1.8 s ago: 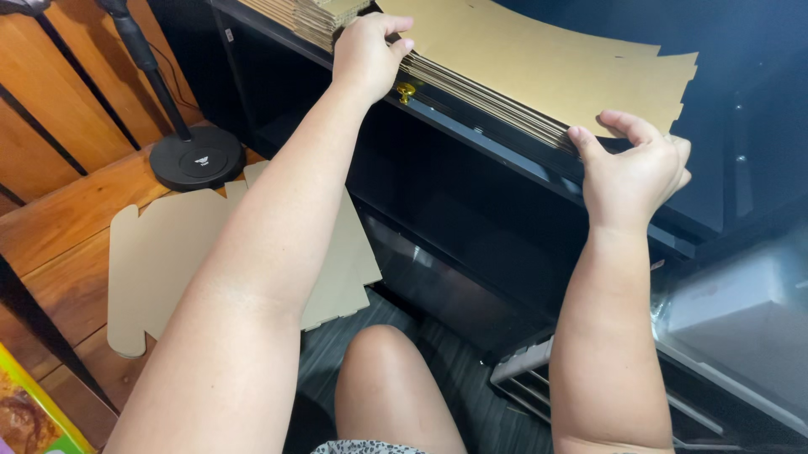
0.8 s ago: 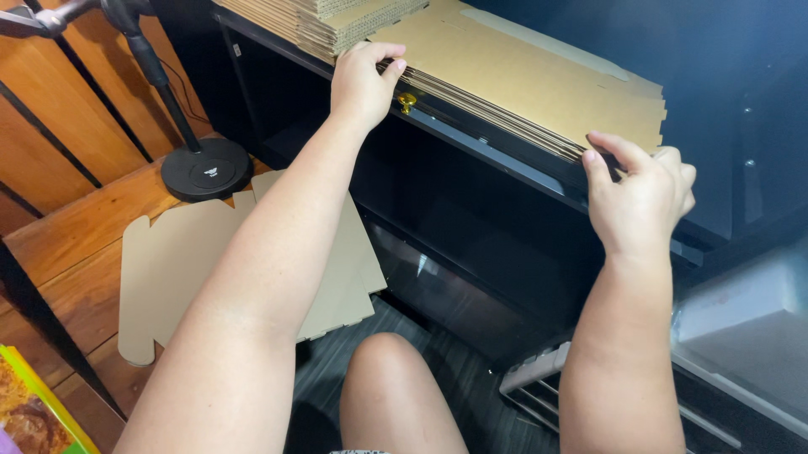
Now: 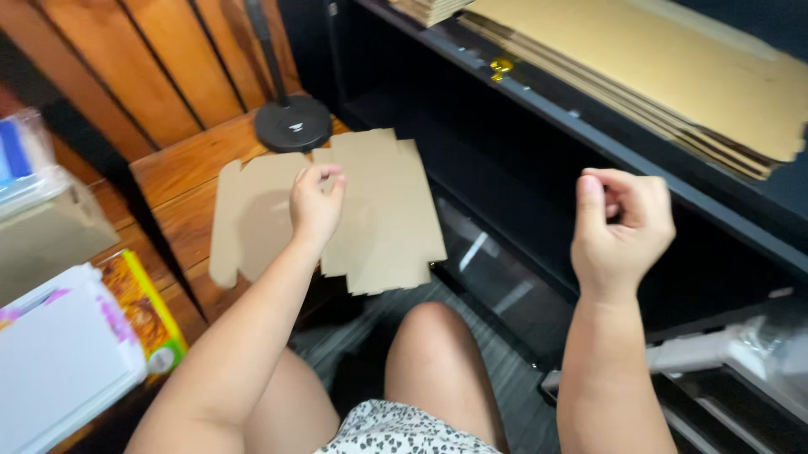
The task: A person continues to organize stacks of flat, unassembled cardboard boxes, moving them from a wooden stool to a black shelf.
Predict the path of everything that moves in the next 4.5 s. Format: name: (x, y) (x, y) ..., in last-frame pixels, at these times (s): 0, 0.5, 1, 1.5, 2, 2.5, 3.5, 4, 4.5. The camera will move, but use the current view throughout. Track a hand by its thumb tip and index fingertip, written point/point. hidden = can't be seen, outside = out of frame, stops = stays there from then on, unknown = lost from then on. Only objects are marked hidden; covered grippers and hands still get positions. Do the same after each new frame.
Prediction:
flat brown cardboard box: (341, 217) (312, 218) (299, 218) (296, 218) (292, 215) (261, 213) (257, 217) (246, 226) (216, 205)
left hand: (343, 181)/(341, 173) (322, 285)/(317, 257) (315, 274)/(302, 249) (312, 276)/(298, 249) (337, 294)/(321, 243) (287, 202)/(298, 200) (251, 239)/(233, 244) (211, 226)/(194, 231) (198, 206)/(191, 209)
right hand: (596, 184)/(588, 186) (438, 234)/(447, 225) (434, 245)/(443, 240) (450, 238)/(449, 241) (449, 216)/(436, 221) (396, 201)/(372, 203) (319, 238)/(329, 220) (344, 232)/(340, 214) (391, 212)/(373, 210)

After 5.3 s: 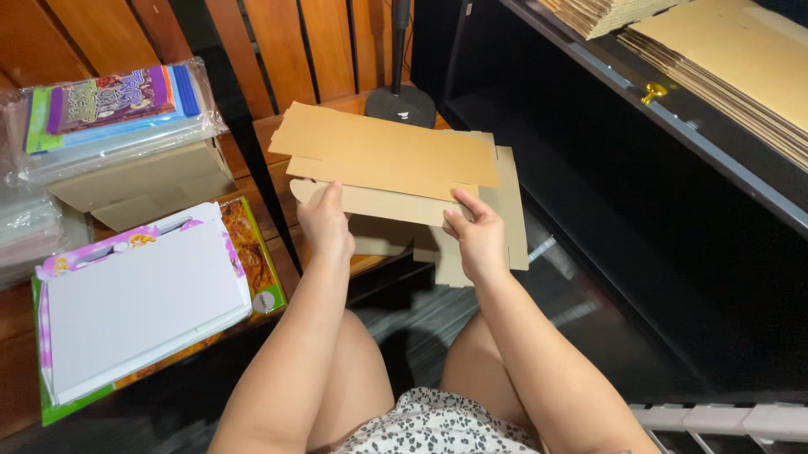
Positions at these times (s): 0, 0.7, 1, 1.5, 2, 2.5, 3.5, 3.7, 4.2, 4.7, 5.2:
flat brown cardboard box: (385, 161) (623, 118) outside outside outside outside outside stops
flat brown cardboard box: (429, 240) (429, 240) (429, 240) (429, 240) (429, 240) (429, 240) (429, 240) (429, 240) (429, 240) (429, 240) (428, 205)
left hand: (341, 185)/(316, 183) (469, 250)/(440, 173) (607, 196)/(604, 90) (724, 85)/outside (703, 62)/(746, 10) (689, 66)/(724, 44) (696, 63)/(706, 49) (698, 61)/(706, 46) (687, 50)/(700, 17) (464, 210)/(465, 200) (343, 246)/(318, 228)
right hand: (448, 214)/(458, 194) (714, 247)/(756, 191) outside outside outside outside outside outside outside (649, 229)/(652, 226) (522, 253)/(537, 244)

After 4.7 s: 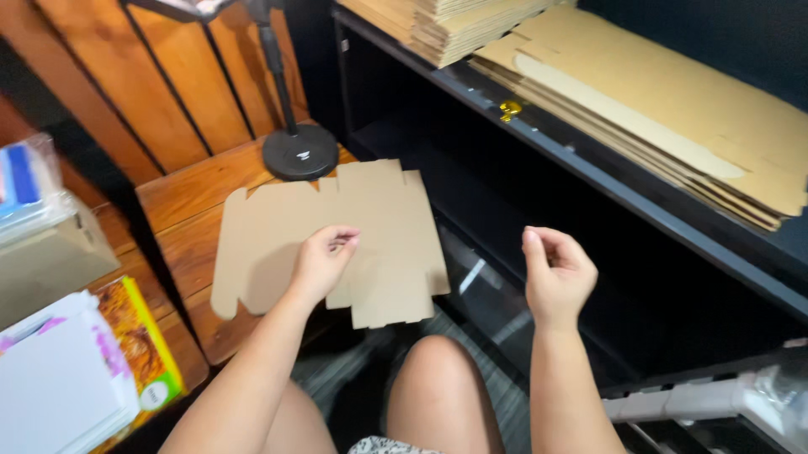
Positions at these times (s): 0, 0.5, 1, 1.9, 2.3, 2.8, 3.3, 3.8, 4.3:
left hand: (360, 246)/(361, 236) (243, 306)/(214, 291) (243, 307)/(208, 296) (341, 325)/(343, 284) (349, 317)/(342, 282) (351, 313)/(347, 281) (388, 331)/(381, 291) (410, 324)/(382, 282) (432, 319)/(385, 273)
right hand: (530, 239)/(531, 235) (435, 276)/(450, 263) (439, 279)/(449, 271) (442, 289)/(447, 281) (448, 292)/(451, 286) (439, 310)/(436, 308) (437, 309)/(436, 310) (435, 307)/(431, 301) (439, 301)/(432, 291)

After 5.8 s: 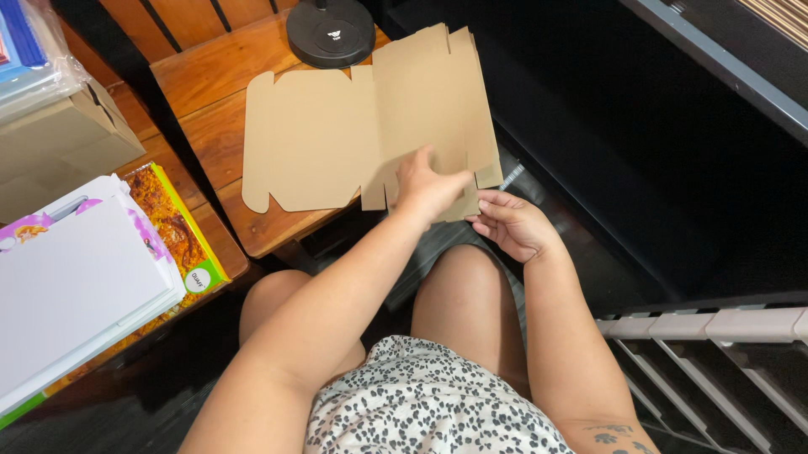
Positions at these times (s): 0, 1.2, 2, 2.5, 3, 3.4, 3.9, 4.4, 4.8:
flat brown cardboard box: (376, 134) (316, 140) (361, 172) (363, 120) (357, 134) (350, 100) outside outside outside
left hand: (481, 182)/(433, 150) (294, 198)/(279, 182) (278, 183)/(267, 173) (276, 155)/(257, 166) (282, 173)/(259, 163) (257, 179)/(216, 163) (326, 100)/(258, 64) outside outside
right hand: (480, 212)/(473, 201) (498, 181)/(515, 174) (433, 167)/(443, 167) (420, 169)/(424, 167) (441, 165)/(457, 159) (466, 150)/(475, 136) (739, 115)/(783, 102) outside outside

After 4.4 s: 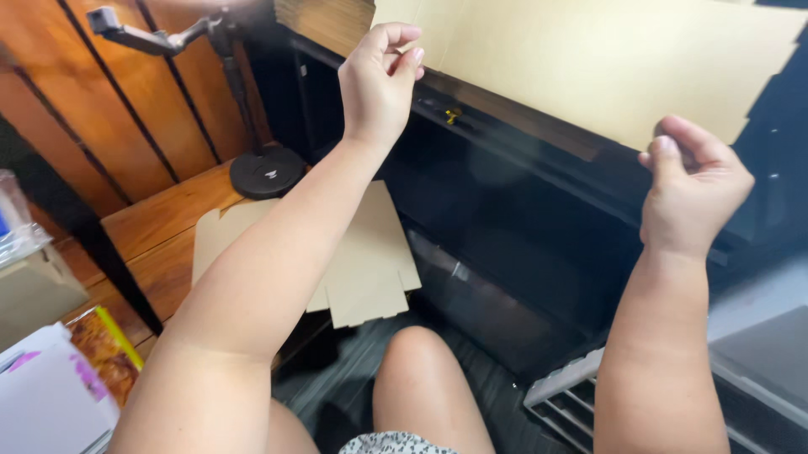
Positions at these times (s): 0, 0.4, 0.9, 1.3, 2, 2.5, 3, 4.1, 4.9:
flat brown cardboard box: (581, 53) (583, 62) (577, 79) (561, 88) (561, 93) (559, 94) (532, 91) stops
flat brown cardboard box: (341, 259) (341, 259) (341, 259) (341, 259) (341, 259) (341, 259) (341, 259) (288, 260) (274, 264)
left hand: (419, 56)/(421, 40) (466, 55)/(464, 22) (460, 62)/(469, 46) (456, 70)/(464, 60) (457, 76)/(464, 67) (456, 79)/(456, 60) (362, 201)/(357, 186) (236, 306)/(204, 295) (197, 300)/(161, 295)
right hand: (662, 145)/(666, 126) (625, 155)/(653, 135) (629, 154)/(644, 138) (622, 161)/(634, 144) (630, 167)/(640, 155) (634, 169)/(645, 155) (582, 180)/(582, 184) (402, 280)/(414, 267) (383, 299)/(398, 287)

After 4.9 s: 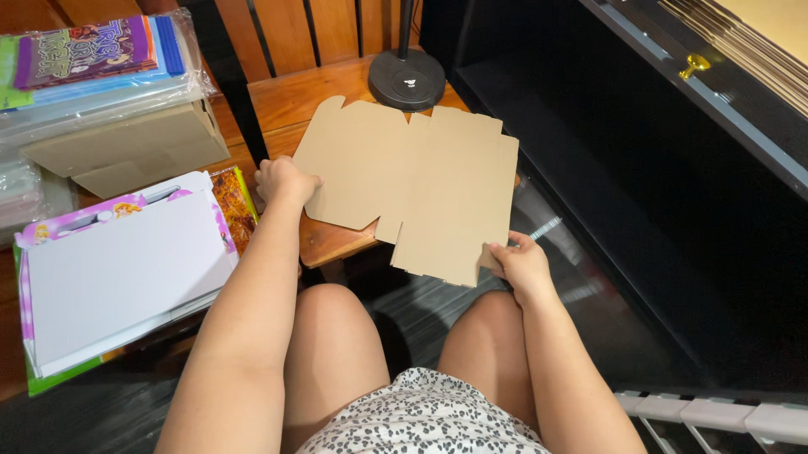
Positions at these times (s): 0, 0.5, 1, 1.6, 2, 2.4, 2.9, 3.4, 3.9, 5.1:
flat brown cardboard box: (410, 179) (404, 178) (427, 179) (485, 182) (474, 196) (479, 195) (492, 160) (502, 141) (443, 223) (456, 155)
left hand: (320, 188)/(290, 173) (291, 134)/(289, 142) (365, 139)/(378, 144) (441, 214)/(415, 190) (440, 220)/(421, 206) (444, 200)/(434, 197) (446, 186)/(440, 160) (437, 178)/(435, 149) (396, 202)/(419, 170) (353, 175)/(331, 159)
right hand: (491, 249)/(508, 241) (496, 241)/(513, 238) (504, 227)/(513, 230) (562, 211)/(525, 222) (516, 228)/(518, 228) (518, 230)/(522, 228) (530, 223)/(536, 216) (546, 219)/(541, 196) (551, 207)/(540, 203) (555, 190)/(632, 157)

